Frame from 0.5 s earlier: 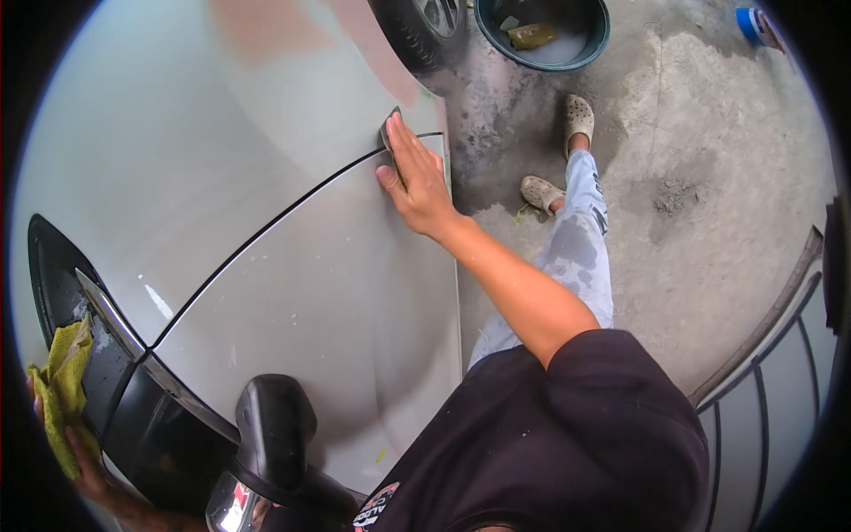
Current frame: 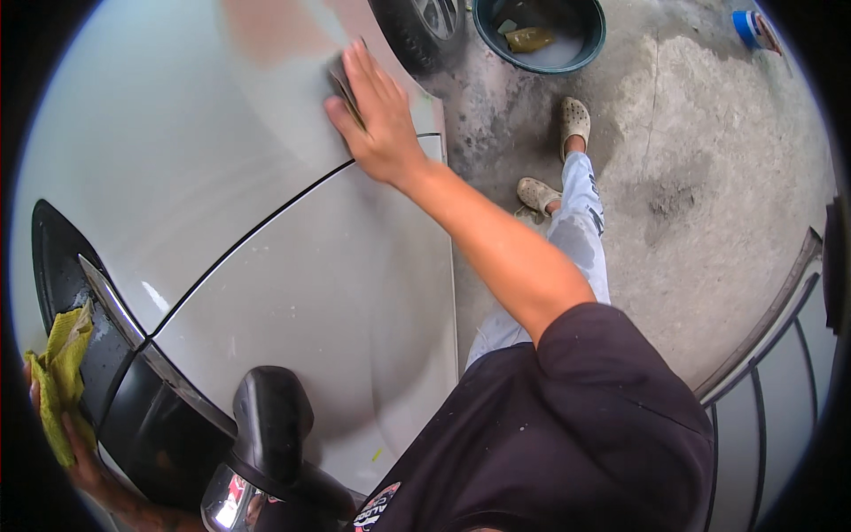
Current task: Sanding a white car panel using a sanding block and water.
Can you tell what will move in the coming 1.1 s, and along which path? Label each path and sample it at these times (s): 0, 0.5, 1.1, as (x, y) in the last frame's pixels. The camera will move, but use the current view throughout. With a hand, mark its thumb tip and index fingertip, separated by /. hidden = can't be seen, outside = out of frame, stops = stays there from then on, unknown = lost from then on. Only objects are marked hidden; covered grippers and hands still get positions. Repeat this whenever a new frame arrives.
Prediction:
gray sandpaper sanding block: (348, 85) (304, 85) (298, 215)
yellow-green cloth: hidden (58, 357) (90, 243)
right hand: (333, 106)/(354, 47) (296, 136)/(301, 64) (305, 238)/(261, 182)

